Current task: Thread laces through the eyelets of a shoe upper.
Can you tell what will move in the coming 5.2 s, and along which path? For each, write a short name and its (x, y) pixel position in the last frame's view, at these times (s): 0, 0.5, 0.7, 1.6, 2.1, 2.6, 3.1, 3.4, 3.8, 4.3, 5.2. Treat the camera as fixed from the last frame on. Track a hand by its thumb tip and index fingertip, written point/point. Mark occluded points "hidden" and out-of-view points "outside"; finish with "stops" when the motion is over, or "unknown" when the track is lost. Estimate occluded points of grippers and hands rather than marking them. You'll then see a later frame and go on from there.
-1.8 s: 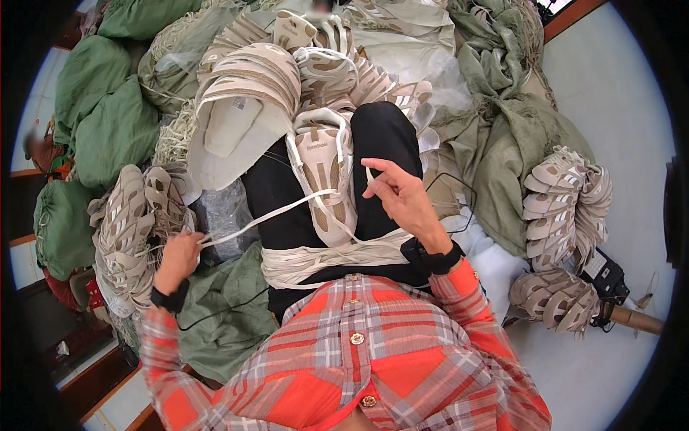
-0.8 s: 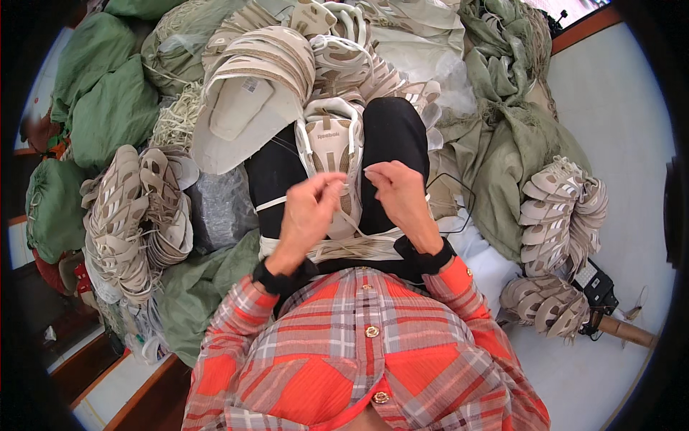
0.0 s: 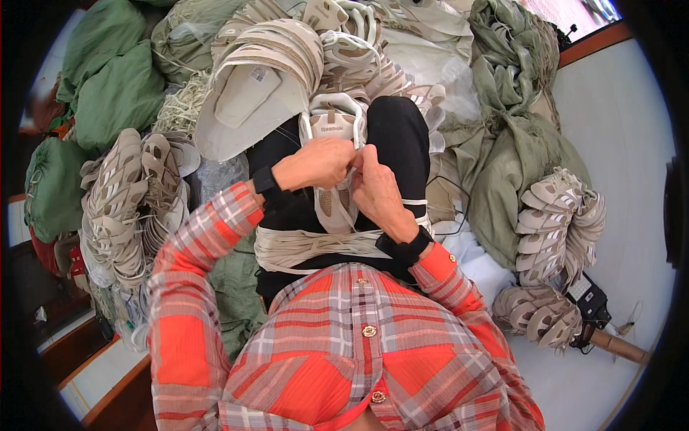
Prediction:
flat cream shoelace: (353, 178) (324, 170) (320, 171) (253, 199) (324, 182) (321, 181) (268, 180) (313, 169) (332, 154) (400, 157) (356, 159)
left hand: (344, 167)/(344, 169) (312, 152)/(313, 160) (258, 141)/(263, 148) (67, 173)/(76, 157) (309, 168)/(307, 167) (309, 169)/(306, 169) (161, 203)/(159, 180) (240, 193)/(262, 175) (321, 199)/(324, 194) (295, 181)/(305, 171) (346, 154)/(347, 147)
right hand: (361, 174)/(362, 162) (337, 184)/(342, 175) (362, 168)/(365, 170) (294, 223)/(293, 219) (340, 171)/(337, 160) (326, 166)/(327, 171) (392, 94)/(380, 103) (548, 110)/(543, 99) (633, 79)/(625, 60) (658, 174)/(661, 166) (369, 165)/(370, 160)

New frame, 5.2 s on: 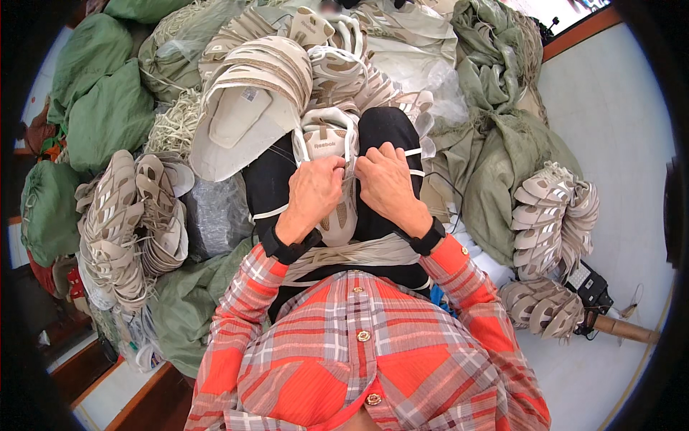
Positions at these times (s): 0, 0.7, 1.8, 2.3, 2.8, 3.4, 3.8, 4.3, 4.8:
flat cream shoelace: (350, 172) (332, 182) (311, 171) (336, 175) (359, 171) (333, 183) (333, 183) (360, 170) (340, 168)
left hand: (339, 168)/(340, 161) (314, 154)/(306, 155) unknown
right hand: (363, 177)/(363, 172) (348, 187)/(350, 181) (347, 170)/(349, 168) unknown

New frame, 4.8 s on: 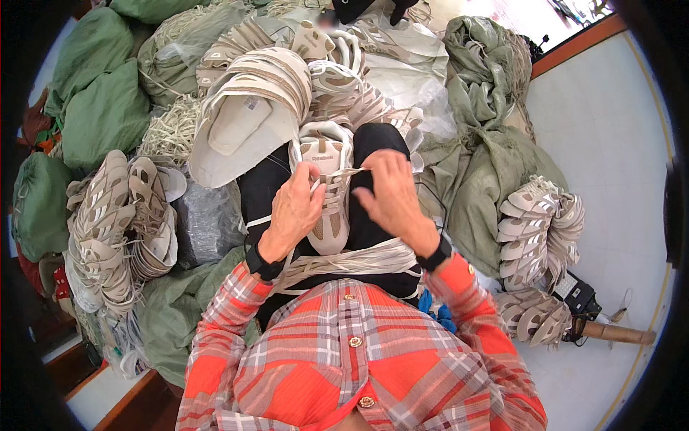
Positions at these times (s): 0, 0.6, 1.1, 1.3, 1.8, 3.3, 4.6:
flat cream shoelace: (335, 178) (325, 184) (303, 184) (303, 185) (313, 188) (311, 196) (317, 179)
left hand: (319, 187)/(313, 174) (296, 188)/(295, 186) (178, 206)/(179, 202) (182, 216)/(181, 206) (284, 187)/(280, 192) (295, 180)/(293, 179) (270, 196)/(270, 182)
right hand: (358, 193)/(360, 172) (378, 176)/(381, 163) (331, 181)/(333, 168) (355, 153)/(356, 147) (334, 169)/(334, 169) (320, 170)/(318, 167) (500, 118)/(495, 115)

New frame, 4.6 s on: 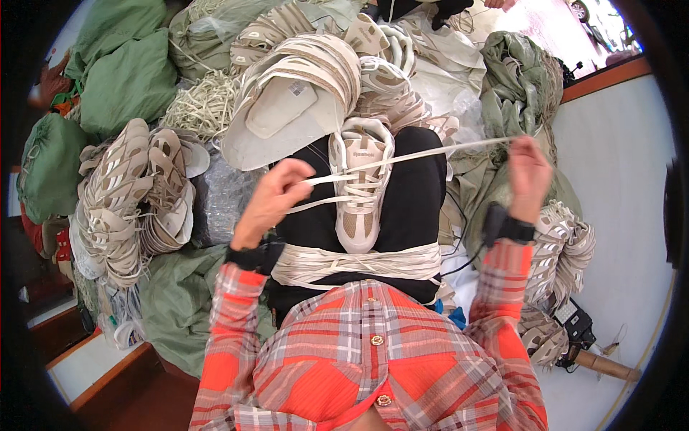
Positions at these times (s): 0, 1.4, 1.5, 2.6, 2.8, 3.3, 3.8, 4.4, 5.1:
flat cream shoelace: (360, 176) (370, 190) (370, 190) (345, 159) (349, 158) (357, 190) (354, 189) (358, 168) (357, 169)
left hand: (310, 186)/(311, 171) (379, 163)/(381, 162) (378, 162)/(379, 161) (92, 146)/(91, 137) (98, 127)/(102, 119) (307, 154)/(311, 154) (341, 159)/(335, 157) (271, 152)/(285, 153) (299, 161)/(301, 151)
right hand: (539, 147)/(535, 144) (396, 174)/(396, 160) (397, 175)/(397, 161) (390, 171)/(388, 164) (370, 163)/(369, 163) (327, 247)/(324, 242) (367, 161)/(363, 155) (412, 125)/(416, 125) (428, 122)/(422, 123)

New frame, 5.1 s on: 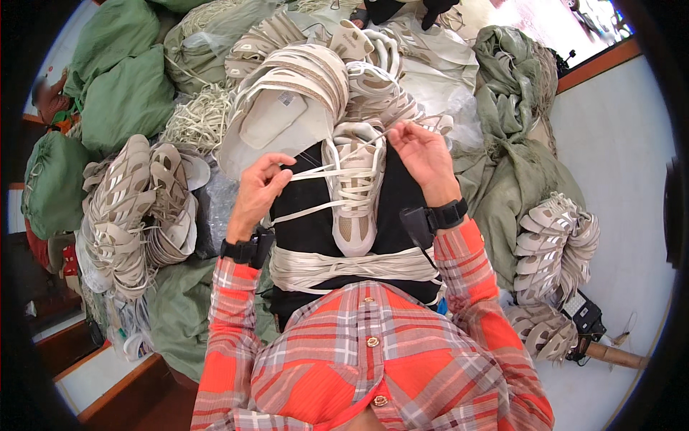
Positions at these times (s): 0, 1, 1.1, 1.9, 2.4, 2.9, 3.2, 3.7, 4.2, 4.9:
beige sneaker upper: (354, 189) (354, 189) (354, 189) (354, 189) (354, 189) (354, 189) (354, 189) (346, 178) (358, 170) (353, 188)
flat cream shoelace: (344, 175) (348, 175) (348, 174) (317, 209) (302, 205) (225, 320) (342, 213) (329, 198) (345, 180) (348, 178)
left hand: (288, 171)/(289, 162) (302, 173)/(298, 177) (299, 171)/(296, 174) (291, 211)/(286, 212) (159, 292)/(161, 296) (111, 249)/(111, 243) (309, 207)/(310, 212) (324, 205)/(319, 206) (339, 194)/(333, 200) (336, 205)/(328, 199)
right hand: (412, 121)/(406, 123) (395, 142)/(407, 142) (392, 132)/(403, 132) (327, 209)/(326, 201) (361, 172)/(371, 183) (302, 349)/(294, 340) (342, 211)/(340, 206) (344, 220)/(338, 197) (358, 196)/(348, 192) (416, 129)/(414, 134)

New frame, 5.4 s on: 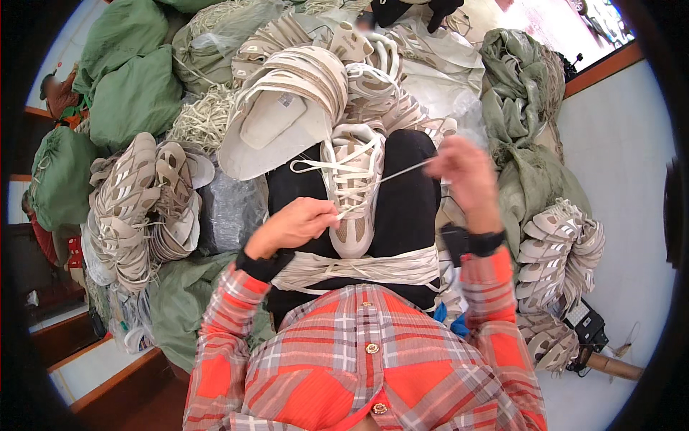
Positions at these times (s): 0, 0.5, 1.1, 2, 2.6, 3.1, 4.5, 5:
flat cream shoelace: (355, 185) (392, 203) (363, 184) (367, 182) (346, 182) (338, 184) stops
left hand: (334, 217)/(329, 223) (334, 208)/(338, 189) (355, 201)/(356, 186) (370, 195)/(370, 189) (312, 178)/(312, 186) (159, 195)/(161, 192) (325, 188)/(322, 186) (328, 188)/(324, 194)
right hand: (465, 145)/(456, 144) (660, 235)/(659, 230) (386, 201)/(386, 200) (393, 189)/(394, 194) (371, 202)/(380, 196) (393, 225)/(402, 222) (352, 192)/(353, 186) (351, 201)/(341, 186)

